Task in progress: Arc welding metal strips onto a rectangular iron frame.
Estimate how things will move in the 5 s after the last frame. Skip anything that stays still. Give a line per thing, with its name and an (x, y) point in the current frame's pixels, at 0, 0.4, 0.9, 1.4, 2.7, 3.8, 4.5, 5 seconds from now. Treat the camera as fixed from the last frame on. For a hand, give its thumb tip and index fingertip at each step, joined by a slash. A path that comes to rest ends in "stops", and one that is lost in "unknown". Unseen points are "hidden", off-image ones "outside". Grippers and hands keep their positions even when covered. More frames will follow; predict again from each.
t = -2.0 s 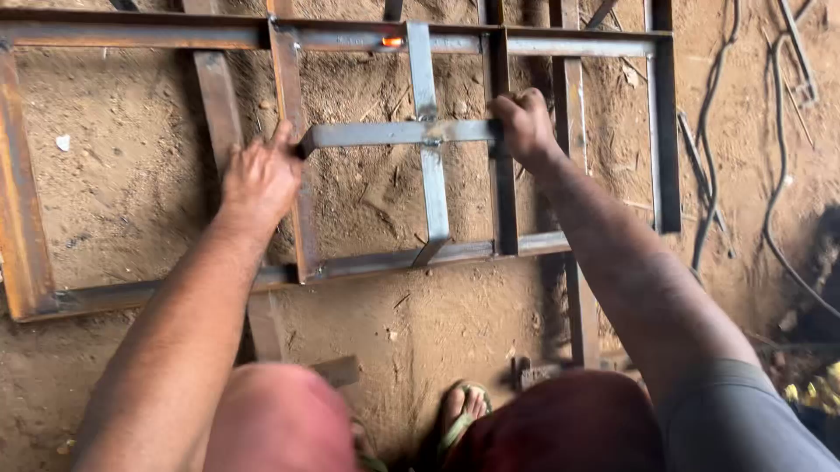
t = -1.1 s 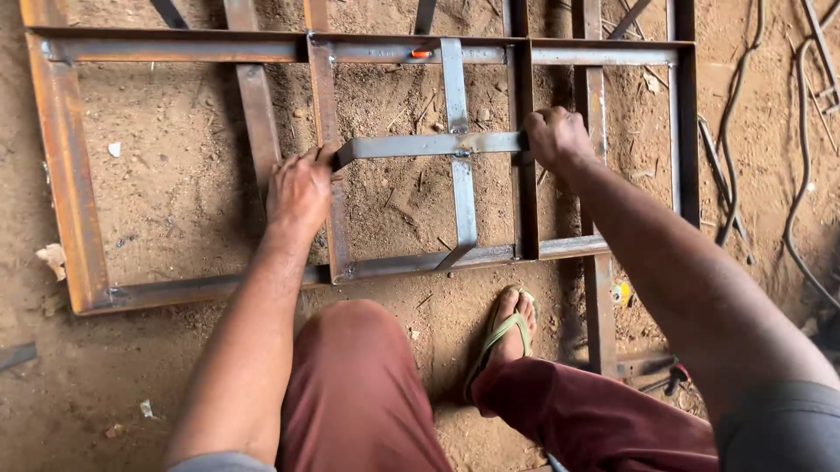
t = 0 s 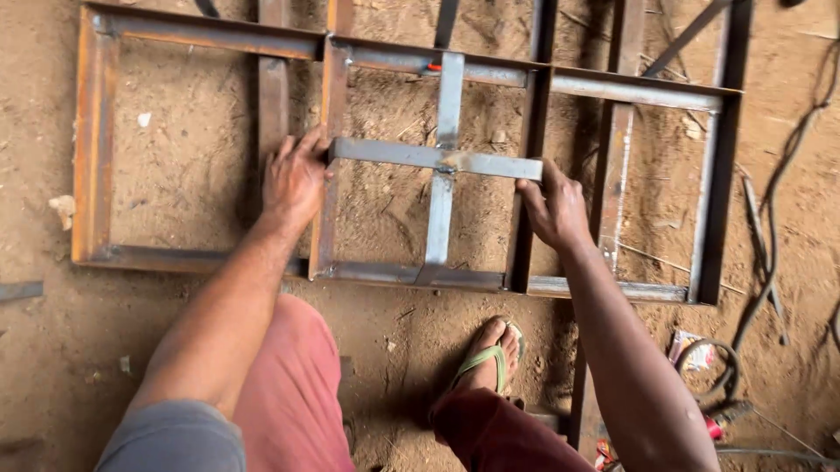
cross-shaped bracket of grey metal strips: (446, 160) (437, 160) (425, 146) (416, 186) (382, 226) (413, 217) stops
red and blue welding electrode holder: (715, 425) (715, 425) (715, 425) (715, 425) outside (441, 467) (454, 469) (444, 464)
left hand: (324, 174)/(329, 162) (318, 140)/(322, 90) (510, 182)/(549, 145) (513, 217)/(539, 185) (478, 239)/(493, 215) (491, 239)/(510, 226) (491, 237)/(514, 222) (488, 235)/(509, 219)
right hand: (522, 177)/(529, 172) (528, 179)/(523, 169) (533, 168)/(541, 142) (689, 347)/(691, 346) outside (487, 422)/(499, 396) stops

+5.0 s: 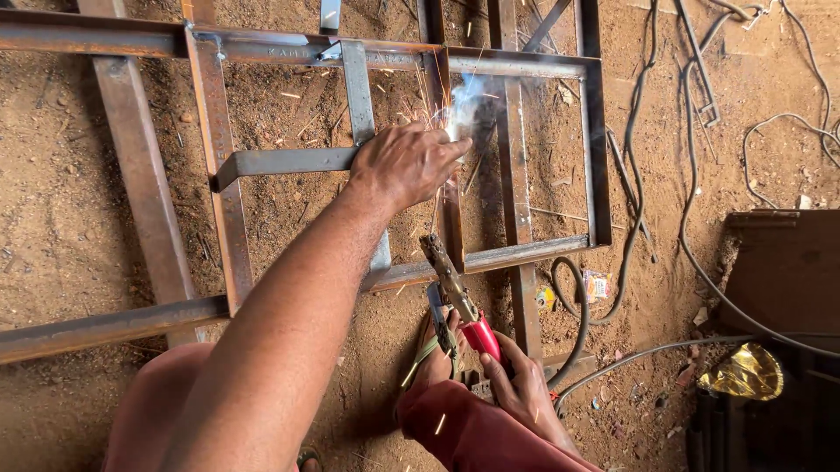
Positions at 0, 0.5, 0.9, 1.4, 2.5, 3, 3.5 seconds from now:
cross-shaped bracket of grey metal strips: (362, 157) (370, 159) (377, 165) (384, 165) (389, 162) (385, 156) (381, 155)
left hand: (448, 163)/(465, 144) (454, 170)/(466, 148) (455, 174)/(471, 159) (459, 176)/(475, 160) stops
right hand: (485, 355)/(490, 331) (477, 362)/(486, 339) (475, 369)/(484, 347) (479, 368)/(487, 346) (488, 365)/(493, 342) (484, 362)/(491, 338) (481, 357)/(488, 334)

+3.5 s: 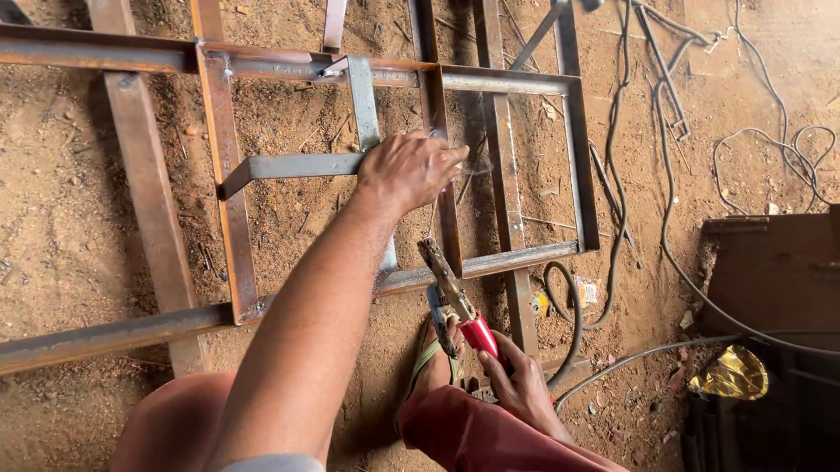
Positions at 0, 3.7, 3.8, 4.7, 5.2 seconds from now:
cross-shaped bracket of grey metal strips: (370, 161) (194, 21) stops
red and blue welding electrode holder: (472, 326) hidden hidden (248, 254) (237, 236)
left hand: (451, 171)/(463, 153) (186, 149)/(186, 135) (184, 159)/(175, 149) (131, 110)/(118, 100) (118, 97)/(105, 86)

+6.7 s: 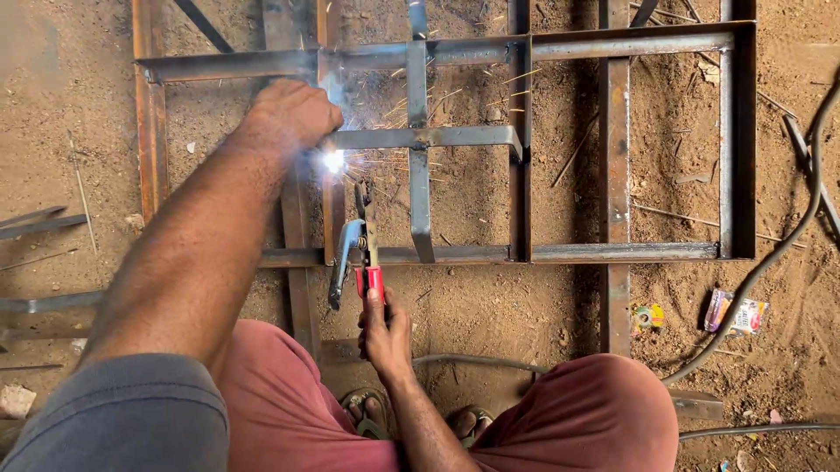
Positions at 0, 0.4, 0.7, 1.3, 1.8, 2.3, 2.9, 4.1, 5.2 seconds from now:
left hand: (325, 127)/(319, 126) (315, 134)/(325, 131) (309, 133)/(316, 128) (309, 136)/(323, 117) (312, 129)/(318, 115) (307, 124)/(316, 115) (315, 132)/(315, 111) (316, 123)/(336, 104) (322, 134)/(331, 110)
right hand: (373, 291)/(368, 296) (369, 286)/(366, 285) (366, 284)/(361, 285) (369, 278)/(364, 288) (367, 278)/(360, 282) (370, 275)/(364, 288) (370, 277)/(364, 285) (368, 280)/(364, 279) (366, 274)/(365, 269)

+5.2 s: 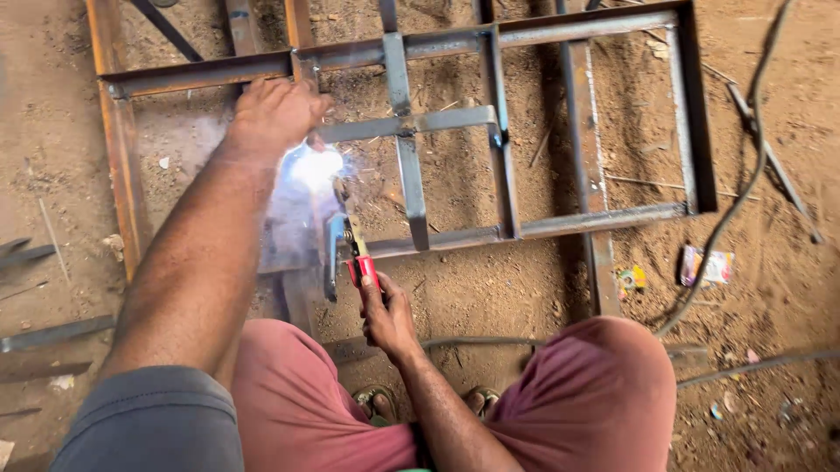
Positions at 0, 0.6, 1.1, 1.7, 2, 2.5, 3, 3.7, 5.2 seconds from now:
red and blue welding electrode holder: (362, 265) (617, 368) (591, 283) (574, 230) (540, 212) (519, 203) (522, 193) (515, 194) (504, 196)
left hand: (316, 141)/(323, 116) (336, 131)/(334, 124) (347, 135)/(341, 123) (436, 121)/(421, 145) (439, 130)/(421, 156) (445, 135)/(439, 155) (440, 136)/(434, 156) (448, 118)/(437, 138) (423, 128)/(412, 125)
right hand: (367, 278)/(364, 273) (598, 395)/(611, 361) outside (578, 257)/(583, 226) (544, 250)/(551, 205) (531, 234)/(525, 196) (538, 225)/(527, 184) (530, 229)/(520, 184) (519, 238)/(513, 184)

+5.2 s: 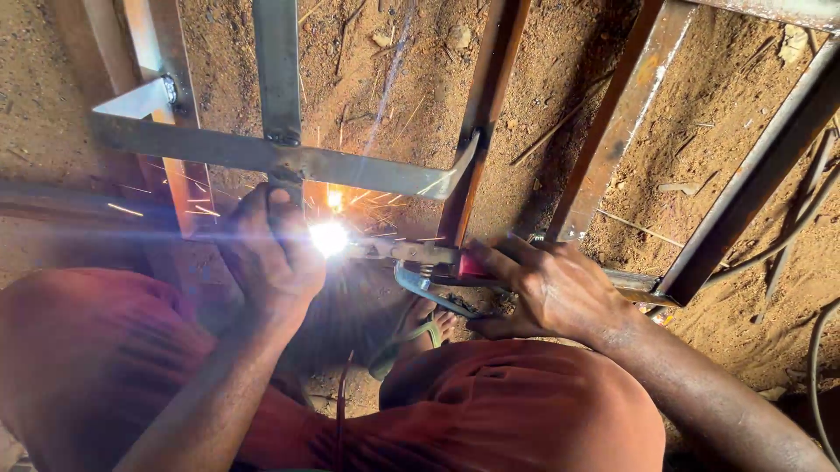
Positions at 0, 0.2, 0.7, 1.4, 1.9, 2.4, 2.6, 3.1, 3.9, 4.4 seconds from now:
red and blue welding electrode holder: (463, 264) (461, 260) (480, 256) (471, 255) (470, 257) (469, 254) (482, 251) (485, 274) (487, 284) (484, 324)
left hand: (287, 202)/(285, 191) (278, 198)/(284, 200) (270, 198)/(279, 216) (274, 206)/(271, 204) (275, 187)/(288, 193) (278, 186)/(290, 193) (274, 189)/(292, 202) (288, 180)/(300, 200) (308, 165)/(316, 180) (289, 156)/(304, 174)
right hand: (485, 335)/(480, 241) (481, 333)/(475, 236) (486, 323)/(493, 238) (490, 324)/(482, 237) (485, 324)/(484, 241) (482, 321)/(481, 234) (495, 321)/(500, 240) (492, 338)/(504, 252) (494, 357)/(499, 265) (474, 401)/(498, 309)

